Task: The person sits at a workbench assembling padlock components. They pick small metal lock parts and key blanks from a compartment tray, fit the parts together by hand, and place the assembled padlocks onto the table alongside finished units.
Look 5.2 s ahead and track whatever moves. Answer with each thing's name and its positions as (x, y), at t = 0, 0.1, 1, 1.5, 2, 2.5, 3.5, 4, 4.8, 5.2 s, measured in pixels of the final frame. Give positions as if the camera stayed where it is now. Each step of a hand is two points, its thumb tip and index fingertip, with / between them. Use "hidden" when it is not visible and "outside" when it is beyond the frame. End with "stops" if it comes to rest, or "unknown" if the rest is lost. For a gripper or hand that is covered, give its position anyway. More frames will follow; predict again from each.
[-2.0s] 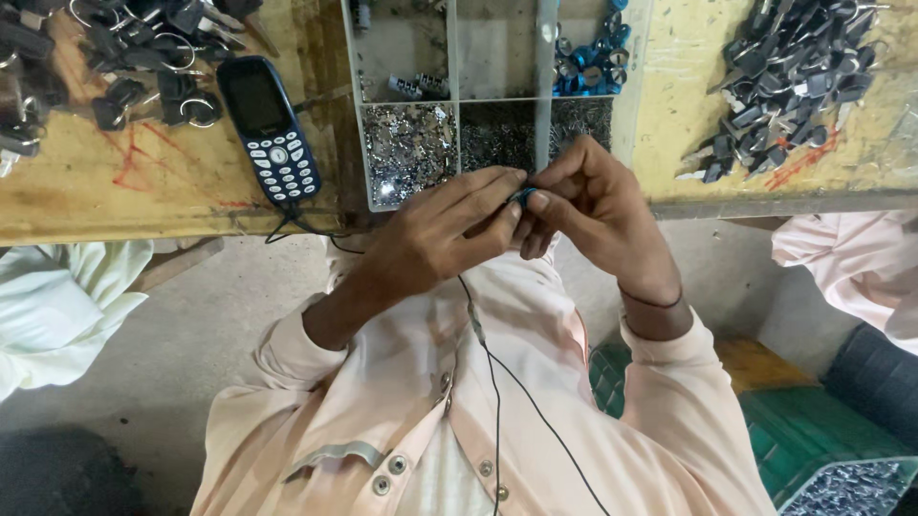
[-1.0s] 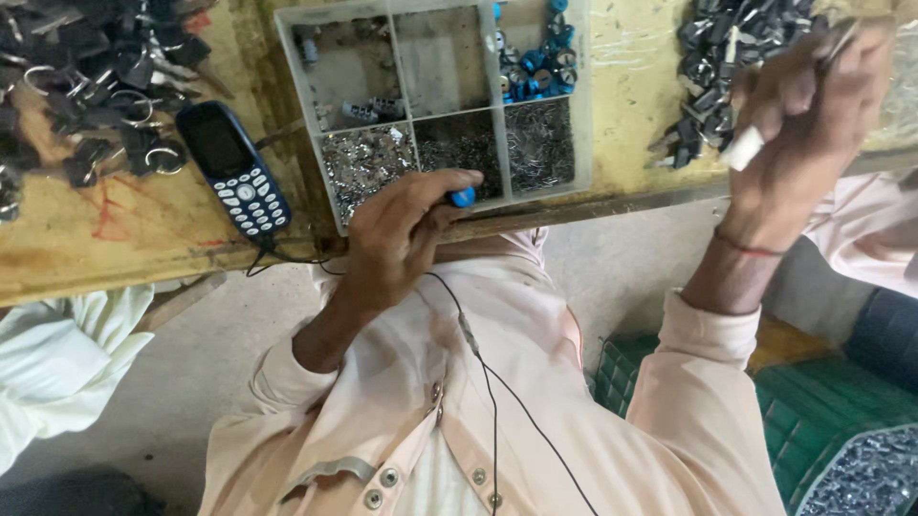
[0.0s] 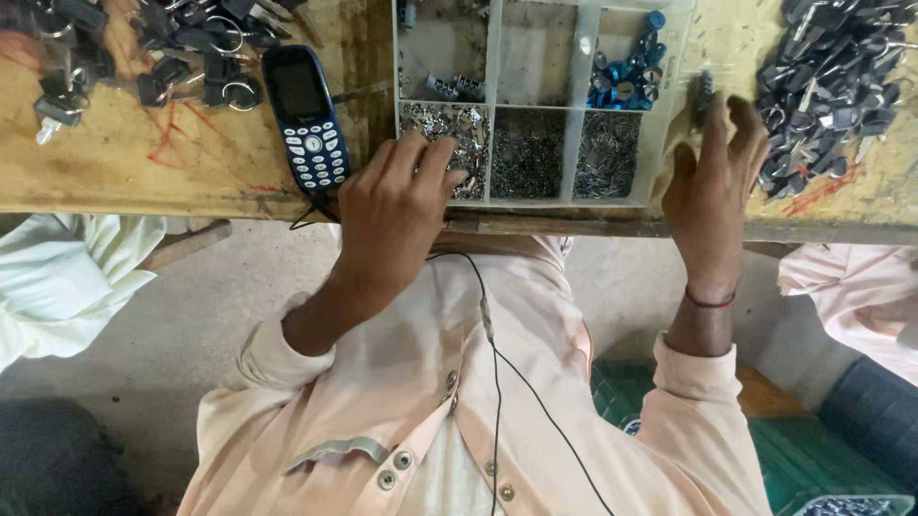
black-headed keys on ring: (735, 133) (720, 135) stops
left hand: (461, 178)/(447, 151) (454, 174)/(440, 170) (467, 173)/(453, 165) (486, 190)/(486, 178) (521, 202)/(526, 190) (520, 215)/(527, 204) (517, 213)/(521, 200) (513, 195)/(516, 185) (523, 200)/(533, 190) (521, 210)/(532, 206)
right hand: (683, 145)/(704, 82) (685, 117)/(695, 82) (550, 164)/(550, 158) (548, 170)/(543, 170) (551, 196)/(541, 192) (551, 202)/(544, 201) (543, 212)/(556, 206) (600, 176)/(611, 165) (543, 205)/(553, 192) (540, 224)/(547, 208)

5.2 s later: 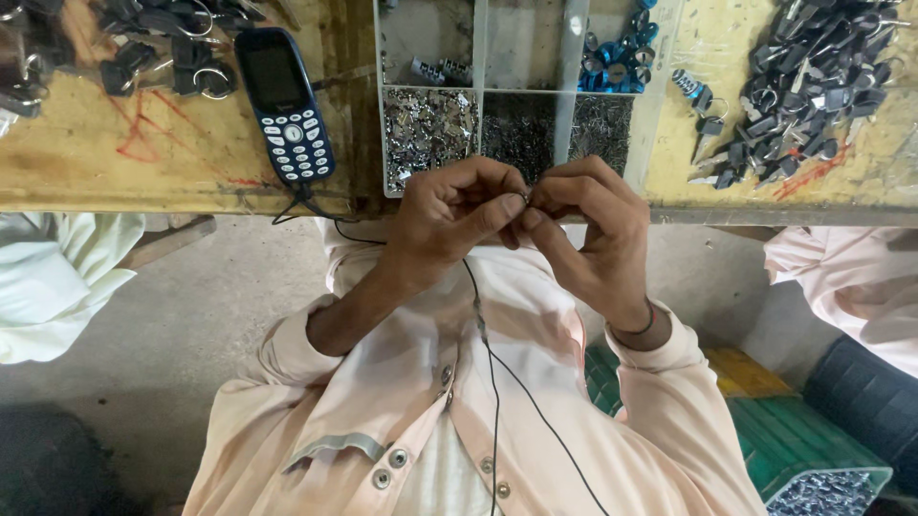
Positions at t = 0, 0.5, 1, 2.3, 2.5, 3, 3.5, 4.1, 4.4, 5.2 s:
lock cylinder with blue cap: hidden hidden hidden (522, 184) (518, 200) (517, 195) (510, 205) (517, 182) (537, 193) (508, 199)
left hand: (512, 199)/(523, 194) (498, 210)/(502, 202) (502, 201)/(510, 190) (518, 198)/(515, 176) (497, 203)/(499, 194) (498, 196)/(492, 196) (504, 216)/(507, 193) (506, 200)/(505, 192) (508, 213)/(524, 196) (506, 200)/(515, 181)
right hand: (532, 213)/(538, 197) (514, 213)/(518, 190) (480, 67)/(478, 41) (517, 198)/(529, 170) (527, 212)/(535, 184) (535, 187)/(538, 176) (523, 216)/(516, 176) (617, 100)/(615, 90) (554, 211)/(552, 187) (699, 134)/(735, 119)

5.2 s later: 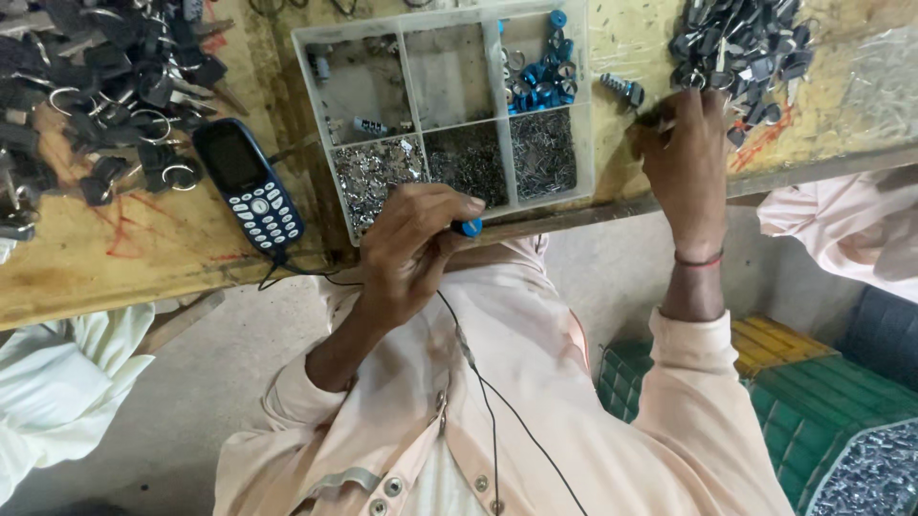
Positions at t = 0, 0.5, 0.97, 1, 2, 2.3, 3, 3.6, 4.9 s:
lock cylinder with blue cap: (617, 86) (469, 177) hidden hidden hidden hidden hidden hidden hidden
black-headed keys on ring: (648, 110) (502, 205) (471, 226) (472, 238) hidden hidden hidden hidden hidden
lock cylinder with blue cap: (468, 225) (478, 221) (494, 252) (513, 274) hidden hidden hidden hidden hidden
left hand: (468, 226)/(468, 208) (466, 230)/(468, 205) (480, 247)/(477, 233) (481, 253)/(479, 244) (419, 208)/(410, 198) (426, 203)/(427, 188) (462, 203)/(461, 187) (471, 213)/(474, 194) (478, 229)/(475, 215)
right hand: (645, 125)/(674, 105) (491, 219)/(536, 193) (480, 287)/(459, 207) (491, 310)/(450, 226) (473, 183)/(479, 167) (478, 178)/(485, 166) (492, 186)/(495, 189) (494, 199)/(500, 194) (497, 230)/(502, 218)

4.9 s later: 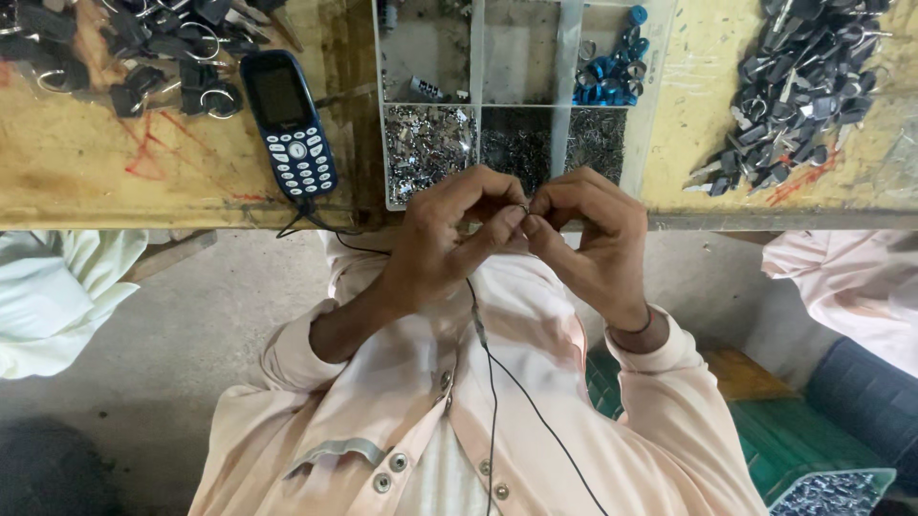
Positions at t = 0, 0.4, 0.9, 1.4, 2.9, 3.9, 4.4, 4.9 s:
lock cylinder with blue cap: hidden hidden hidden (510, 163) (516, 199) (513, 239) (493, 191) (495, 204)
left hand: (515, 216)/(514, 201) (504, 222)/(509, 216) (477, 204)/(490, 198) (482, 186)/(486, 184) (511, 214)/(514, 200) (506, 250)/(519, 207) (490, 196)/(499, 174) (494, 215)/(499, 187)
right hand: (530, 221)/(538, 209) (525, 215)/(543, 204) (492, 166)/(485, 138) (521, 184)/(505, 150) (632, 54)/(647, 50) (527, 247)/(535, 200) unknown

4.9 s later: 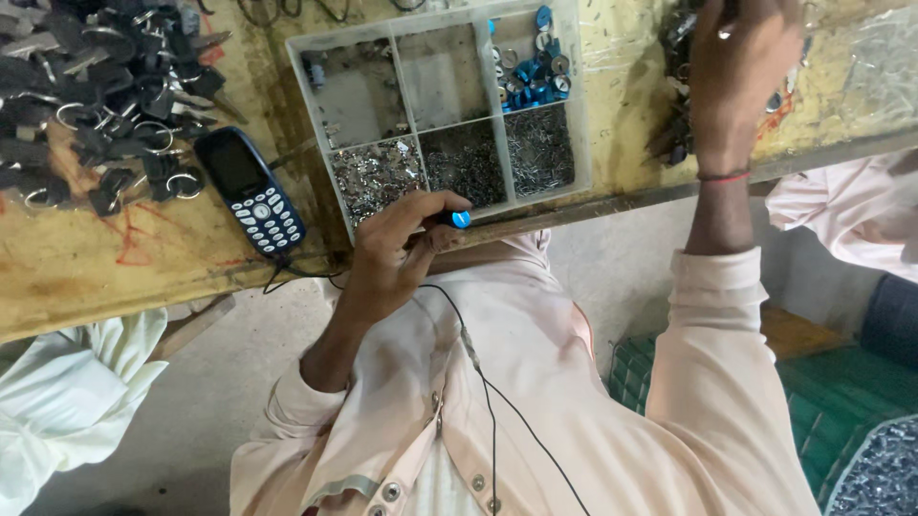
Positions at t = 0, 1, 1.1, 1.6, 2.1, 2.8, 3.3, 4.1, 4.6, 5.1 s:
lock cylinder with blue cap: (458, 219) (613, 136) (615, 126) (623, 79) stops
black-headed keys on ring: (729, 22) (629, 104) (652, 70) (642, 105) stops
left hand: (459, 230)/(458, 203) (462, 235)/(448, 180) (418, 204)/(402, 191) (413, 231)/(395, 223) (433, 209)/(433, 188) (482, 206)/(485, 187) (471, 203)/(477, 186) (465, 205)/(461, 188) (472, 208)/(471, 195) (475, 205)/(482, 198)
right hand: outside (600, 139)/(613, 80) (632, 116)/(649, 53) (463, 180)/(464, 166) (463, 193)/(460, 179) (505, 197)/(503, 189) (502, 201)/(494, 201) (482, 202)/(490, 181) (549, 167)/(554, 157) (492, 211)/(503, 197)

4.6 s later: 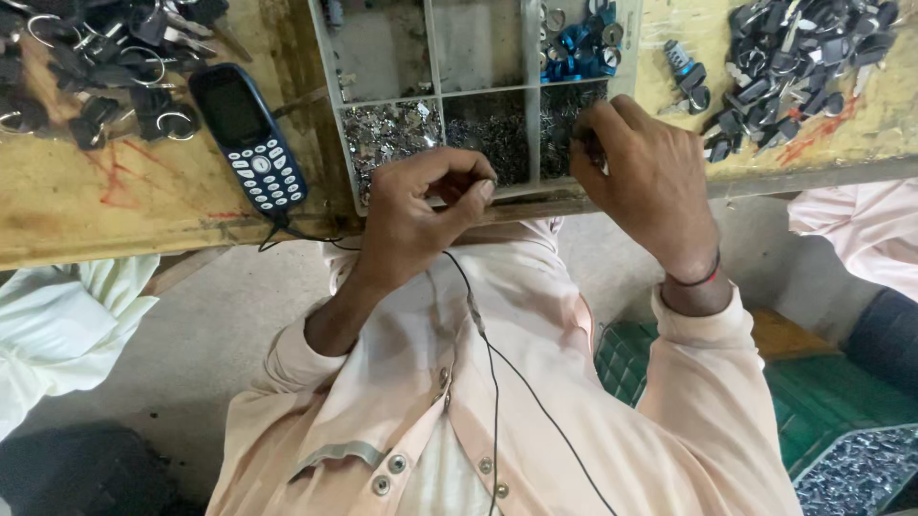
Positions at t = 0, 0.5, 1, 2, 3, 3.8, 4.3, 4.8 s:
grey metal lock cylinder: hidden hidden hidden hidden (500, 166) (521, 221) (555, 200) (541, 223)
left hand: (490, 186)/(491, 171) (495, 184)/(503, 176) (480, 198)/(485, 187) (473, 193)/(479, 191) (451, 220)/(459, 214) (505, 227)/(496, 224) (541, 208)/(534, 181) (534, 234)/(540, 216)
right hand: (578, 149)/(586, 139) (513, 192)/(527, 179) (512, 195)/(518, 184) (429, 31)/(421, 1) (505, 190)/(495, 151) (543, 208)/(523, 200) (551, 218)/(570, 168) unknown

